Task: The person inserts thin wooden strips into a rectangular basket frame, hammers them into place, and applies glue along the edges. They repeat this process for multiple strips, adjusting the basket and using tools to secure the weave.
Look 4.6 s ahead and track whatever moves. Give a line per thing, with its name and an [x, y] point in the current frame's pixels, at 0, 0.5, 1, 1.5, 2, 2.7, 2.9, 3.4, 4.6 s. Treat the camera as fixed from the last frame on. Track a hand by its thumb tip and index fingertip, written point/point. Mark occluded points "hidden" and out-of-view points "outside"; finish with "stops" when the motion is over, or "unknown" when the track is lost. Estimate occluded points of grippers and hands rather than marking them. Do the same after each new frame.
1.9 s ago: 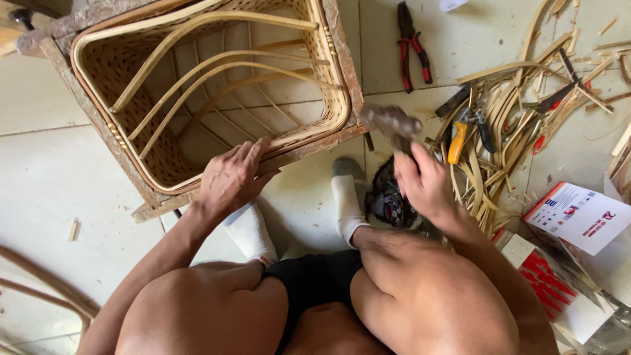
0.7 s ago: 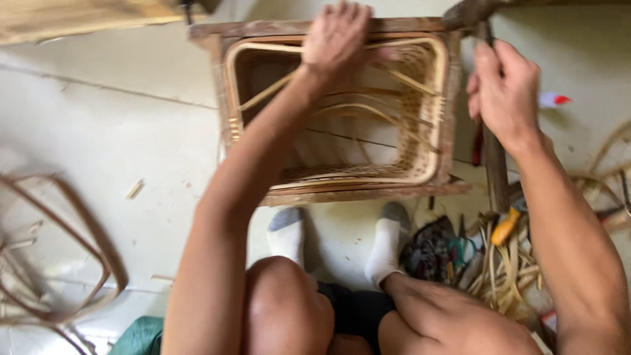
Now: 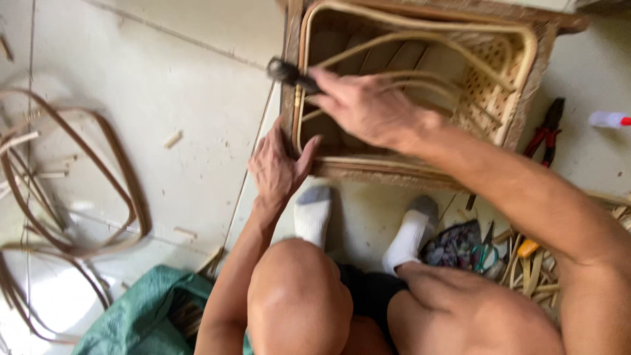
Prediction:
woven basket in wooden frame: [414, 89] [407, 94] [420, 88] [390, 78] [406, 80] [460, 108] [465, 115] [434, 102] [435, 108]
hammer: [311, 85] [322, 24] [594, 142] [474, 246] [481, 257] [485, 264] stops
left hand: [318, 138]/[280, 114] [311, 138]/[281, 127] [341, 107]/[313, 64] [469, 32]/outside [471, 19]/outside [464, 126]/[482, 52] [461, 137]/[471, 58] [404, 186]/[416, 154] [412, 193]/[424, 168]
right hand: [318, 100]/[311, 70] [328, 43]/[325, 26] [563, 152]/[552, 158] [476, 247]/[489, 246] [466, 247]/[481, 244] [528, 247]/[545, 248] [518, 254]/[530, 249] [563, 257]/[562, 254] [562, 265]/[565, 265]

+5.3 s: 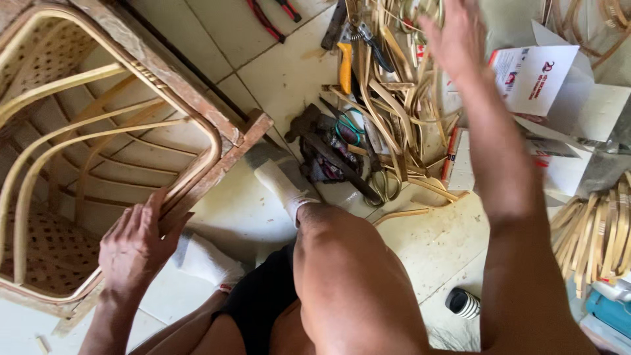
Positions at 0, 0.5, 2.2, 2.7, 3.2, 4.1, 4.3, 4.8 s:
woven basket in wooden frame: [89, 153] [99, 162] [77, 188] hidden hidden [66, 194] [68, 184] [79, 185]
thin wooden strip: hidden [408, 54] [135, 122] [144, 92] [87, 94] stops
thin wooden strip: hidden hidden hidden hidden hidden [83, 162] [89, 156] [100, 148]
left hand: [189, 214]/[161, 187] [186, 224]/[157, 196] [52, 96]/[5, 47] unknown
right hand: [425, 14]/[437, 9] [408, 74]/[412, 65] [88, 97]/[68, 75] [134, 55]/[129, 36] [383, 19]/[390, 5] [18, 116]/[0, 108] [28, 116]/[2, 94] [50, 131]/[37, 111]

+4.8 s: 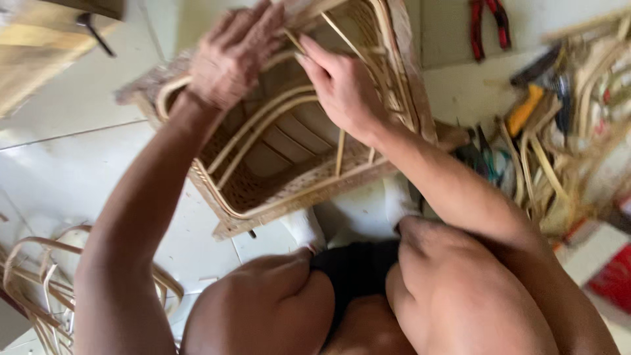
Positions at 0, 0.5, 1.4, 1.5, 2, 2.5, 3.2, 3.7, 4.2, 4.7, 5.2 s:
woven basket in wooden frame: [281, 108] [304, 104] [287, 88] [276, 94] [282, 98] [276, 84] [281, 75] [298, 83] [290, 63] [285, 72] [291, 70]
thin wooden strip: [335, 94] [323, 91] [331, 51] stops
thin wooden strip: hidden hidden hidden [573, 127] [309, 100] [300, 84] [296, 86] [293, 91] [296, 71] stops
left hand: [276, 42]/[281, 9] [261, 79]/[269, 49] [294, 194]/[292, 166] [295, 194]/[293, 172] [295, 197]/[290, 169] [249, 116]/[236, 82] [241, 34]/[252, 5] [234, 28]/[224, 8] [243, 133]/[225, 96] [287, 178]/[273, 151] [289, 174]/[276, 150]
right hand: [307, 61]/[303, 40] [337, 70]/[330, 42] outside [621, 46]/[628, 40] [271, 47]/[263, 15] [267, 47]/[258, 15] [260, 46]/[255, 24] [262, 45]/[252, 28] [563, 108]/[558, 103] [556, 151]/[559, 149] [549, 178]/[552, 174]

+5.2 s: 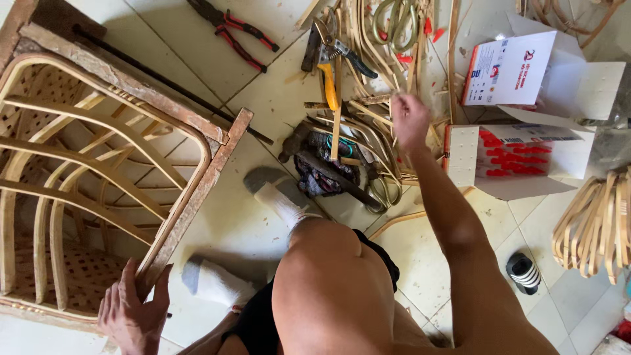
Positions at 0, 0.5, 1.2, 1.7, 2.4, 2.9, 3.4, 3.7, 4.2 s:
woven basket in wooden frame: [89, 187] [85, 189] [94, 183] [71, 208] [78, 192] [96, 177] [72, 198] [85, 180] [84, 183]
thin wooden strip: hidden hidden [430, 24] [225, 110] [67, 209] [83, 199] [22, 244] [60, 232] [60, 232]
left hand: [166, 268]/[131, 261] [166, 268]/[131, 263] [161, 267]/[126, 263] [157, 284]/[117, 276] [144, 295]/[100, 289] outside [39, 243]/[15, 227] [121, 306]/[88, 294] [142, 296]/[109, 291]
right hand: [392, 104]/[393, 99] [368, 124]/[370, 114] [435, 48]/[432, 37] [141, 45]/[155, 80] outside outside [53, 213]/[43, 216] [336, 90]/[335, 88] [367, 105]/[372, 103]

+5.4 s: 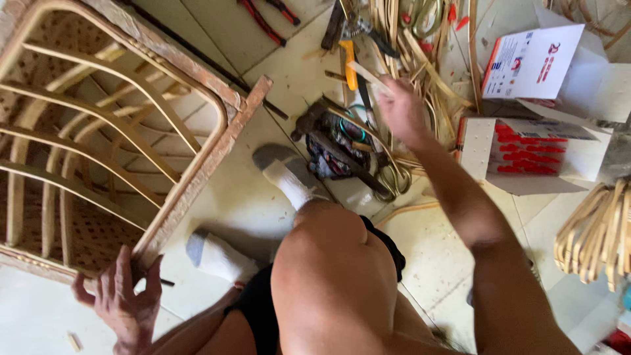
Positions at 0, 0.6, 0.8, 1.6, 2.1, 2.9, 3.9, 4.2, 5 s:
woven basket in wooden frame: [94, 138] [95, 147] [93, 142] [125, 166] [149, 164] [136, 160] [76, 187] [90, 173] [25, 202]
thin wooden strip: hidden hidden hidden hidden [440, 176] [412, 136] [78, 191] outside outside
left hand: [157, 261]/[127, 254] [159, 261]/[127, 255] [158, 261]/[124, 255] [158, 270]/[127, 263] [147, 253]/[111, 247] [159, 257]/[129, 257] [155, 267]/[121, 261] [154, 279]/[115, 276] [6, 275]/outside
right hand: [375, 95]/[381, 87] [342, 102]/[347, 103] [348, 102]/[352, 101] [422, 151]/[429, 148] [432, 183]/[443, 172] [435, 140]/[441, 139] outside/[21, 138] outside outside

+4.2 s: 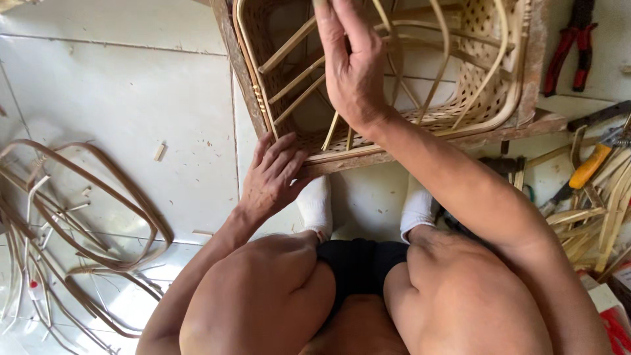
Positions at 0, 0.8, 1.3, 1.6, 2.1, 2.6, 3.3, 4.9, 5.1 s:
woven basket in wooden frame: [380, 64] [375, 58] [388, 57] [386, 62] [376, 63] [347, 70] [353, 72] outside outside
hammer: [461, 204] [461, 204] [461, 204] [461, 204] [461, 204] [470, 192] [486, 202] hidden outside
thin wooden strip: [335, 74] [330, 65] [329, 64] [335, 66] [315, 68] stops
left hand: [312, 176]/[303, 150] [261, 79]/[243, 52] outside outside outside [312, 189]/[312, 164] [298, 173]/[326, 159] [292, 48]/[245, 18] [285, 30]/outside
right hand: [324, 13]/outside [313, 16]/outside [298, 11]/outside [303, 20]/outside [300, 29]/outside [470, 194]/[492, 187] [496, 220]/[495, 204] unknown

